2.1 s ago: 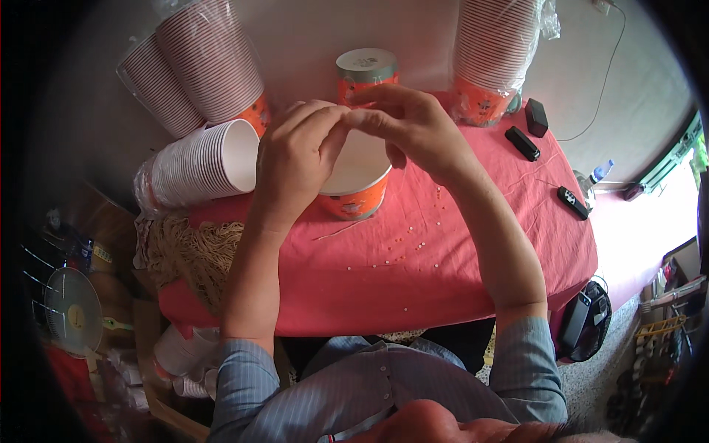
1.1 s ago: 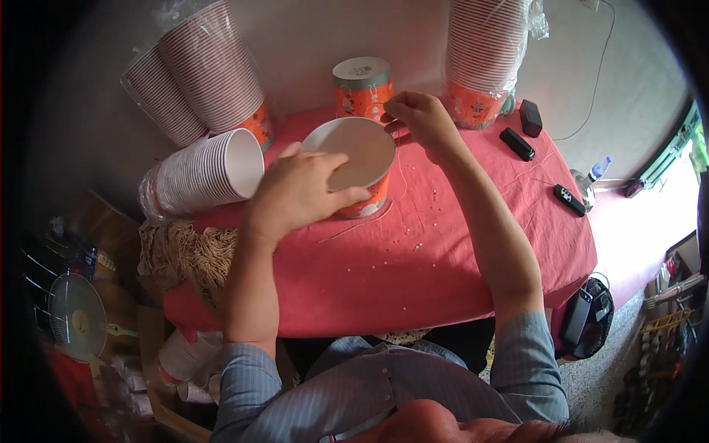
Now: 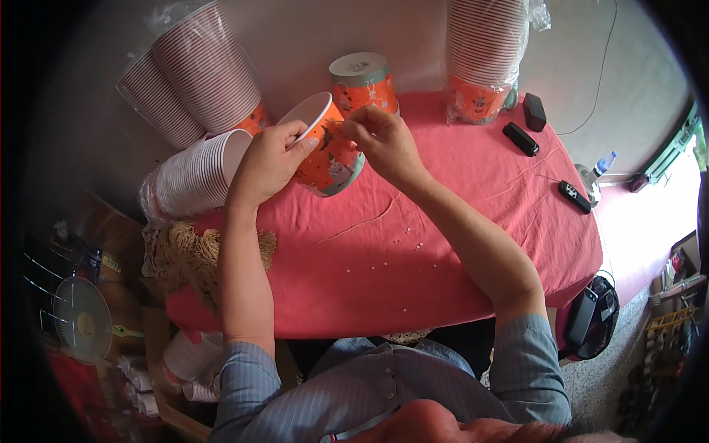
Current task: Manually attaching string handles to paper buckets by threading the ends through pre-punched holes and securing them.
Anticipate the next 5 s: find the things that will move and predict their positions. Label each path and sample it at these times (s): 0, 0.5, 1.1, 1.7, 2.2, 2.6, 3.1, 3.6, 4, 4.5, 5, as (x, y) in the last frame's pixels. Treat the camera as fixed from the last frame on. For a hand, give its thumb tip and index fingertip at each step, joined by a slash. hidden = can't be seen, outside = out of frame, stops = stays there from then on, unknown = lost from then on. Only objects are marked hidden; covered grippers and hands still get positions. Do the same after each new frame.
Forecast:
orange paper bucket: (323, 146) (319, 149) (309, 152) (305, 154) (306, 176) (300, 177) (300, 178) (283, 155) (280, 155) (279, 151) (275, 151)
beige string: (391, 202) (392, 200) (396, 197) (399, 187) (397, 189) (387, 192) (344, 189) (329, 165) (326, 169) (322, 181) (314, 167)
left hand: (314, 139)/(312, 143) (324, 142)/(311, 150) (326, 150)/(320, 154) (349, 171)/(342, 166) (335, 155)/(331, 157) (337, 156)/(335, 154) (317, 137)/(311, 137) (325, 189)/(323, 186) (324, 187)/(323, 184) (317, 175)/(326, 178) (307, 171)/(320, 170)
right hand: (348, 124)/(348, 127) (350, 127)/(351, 128) (348, 137)/(353, 136) (356, 141)/(357, 150) (353, 146)/(357, 156) (344, 149)/(350, 156) (339, 142)/(337, 146) (340, 160)/(332, 165) (334, 172)/(330, 180) (330, 189)/(332, 191) (322, 173)/(320, 166)

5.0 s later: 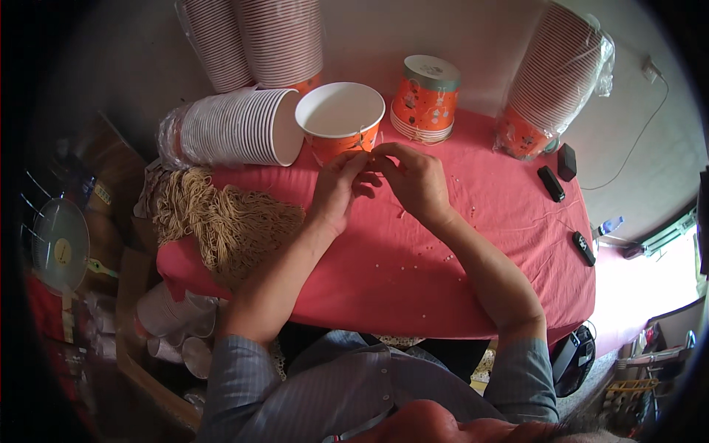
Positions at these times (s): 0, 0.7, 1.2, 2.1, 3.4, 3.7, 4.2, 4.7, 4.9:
orange paper bucket: (340, 124) (335, 122) (390, 129) (411, 132) (405, 134) stops
beige string: (370, 153) (362, 156) (383, 177) (381, 172) (390, 168) stops
left hand: (362, 154)/(373, 157) (348, 150)/(350, 146) (374, 163)/(379, 160) (374, 168)/(371, 163) (380, 174)/(381, 165) stops
right hand: (378, 161)/(378, 153) (369, 146)/(377, 118) (389, 154)/(394, 150) (392, 155)/(392, 147) (396, 172)/(399, 164) (401, 163)/(402, 157) (397, 173)/(396, 166) stops

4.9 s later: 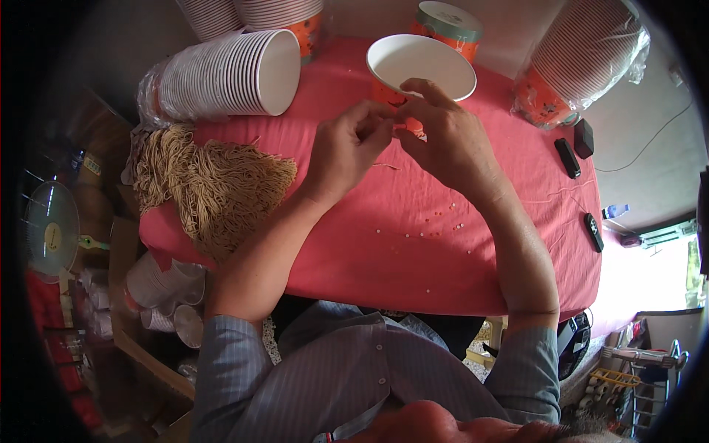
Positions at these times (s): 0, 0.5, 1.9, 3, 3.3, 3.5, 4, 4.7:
beige string: (398, 124) (389, 115) (401, 122) (403, 106) (400, 104) (399, 104) (396, 108) (403, 116)
right hand: (404, 128)/(405, 116) (404, 121)/(404, 114) (414, 122)/(410, 118) (434, 110)/(427, 100) (412, 118)/(409, 109) (402, 124)/(399, 118) (410, 115)/(407, 108) (410, 123)/(415, 117)

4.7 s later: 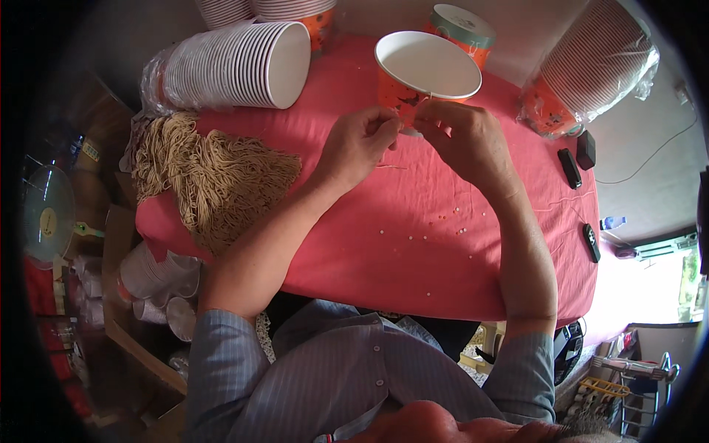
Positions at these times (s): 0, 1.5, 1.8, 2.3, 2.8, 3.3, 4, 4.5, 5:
orange paper bucket: (424, 80) (426, 81) (422, 81) (404, 79) (401, 79) (404, 82) (404, 79) (407, 78) (421, 102)
beige string: (412, 117) (416, 115) (414, 114) (416, 112) (420, 113) (446, 121) (428, 120) (435, 122) (448, 69)
left hand: (397, 123)/(401, 126) (401, 127)/(404, 127) (402, 126)/(407, 130) (402, 123)/(405, 126) (404, 126)/(405, 122) (412, 133)/(417, 138) (416, 146)/(416, 139) (424, 150)/(426, 146) (474, 45)/(468, 38)
right hand: (420, 125)/(425, 119) (421, 139)/(417, 135) (422, 146)/(421, 141) (424, 148)/(421, 140) (441, 107)/(435, 109) (441, 153)/(436, 147) (432, 120)/(424, 121) (446, 95)/(434, 97) (442, 69)/(441, 63)

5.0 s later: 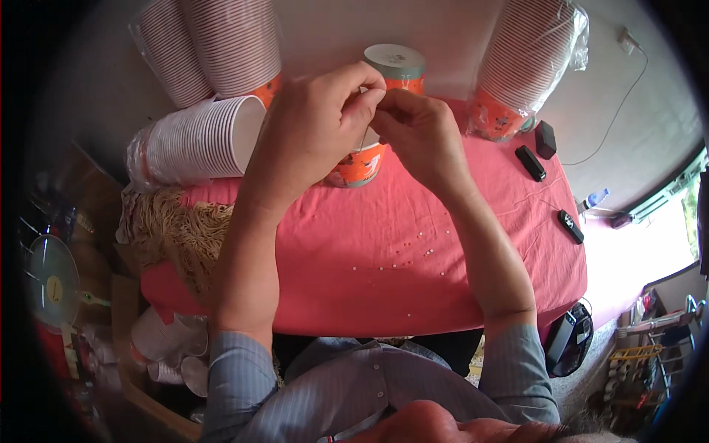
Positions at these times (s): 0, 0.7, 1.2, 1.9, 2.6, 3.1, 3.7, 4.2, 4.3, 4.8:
orange paper bucket: (357, 150) (344, 133) (350, 150) (358, 151) (358, 151) (393, 143) (397, 154) stops
beige string: (369, 116) (341, 83) (359, 82) (401, 81) (431, 90) (444, 115) (442, 142) (382, 107) (384, 104) (384, 100)
left hand: (379, 91)/(375, 86) (309, 37)/(309, 40) (316, 52)/(317, 39) (344, 91)/(346, 84) (366, 117)/(366, 115) (414, 188)/(409, 186) (380, 121)/(382, 115) (371, 112)/(374, 104) (369, 111)/(370, 103) (359, 104)/(359, 98)
right hand: (367, 116)/(367, 110) (362, 149)/(361, 143) (414, 143)/(403, 134) (440, 83)/(427, 86) (447, 75)/(434, 72) (475, 65)/(462, 56) (461, 89)/(457, 85) (392, 113)/(387, 98) (402, 106)/(396, 100) (410, 104)/(408, 100)

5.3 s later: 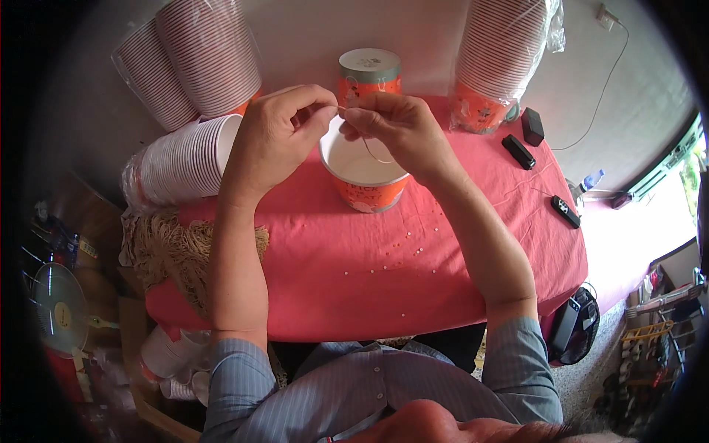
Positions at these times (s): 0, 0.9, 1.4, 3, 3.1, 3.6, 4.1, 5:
orange paper bucket: (370, 163) (357, 164) (352, 166) (387, 182) (392, 186) (390, 190) (388, 195) (388, 169)
beige string: (364, 142) (371, 143) (383, 171) (437, 199) hidden hidden hidden hidden
left hand: (329, 112)/(330, 107) (317, 137)/(320, 145) (296, 143)/(306, 141) (359, 188)/(368, 173) (377, 210)/(385, 193) (410, 259)/(417, 244) (377, 209)/(387, 182) (334, 168)/(336, 164)
right hand: (351, 115)/(342, 115) (362, 109)/(363, 108) (361, 128)/(361, 122) (369, 147)/(357, 144) (372, 147)/(356, 144) (371, 155)/(356, 153) (363, 146)/(354, 147) (375, 128)/(377, 125)

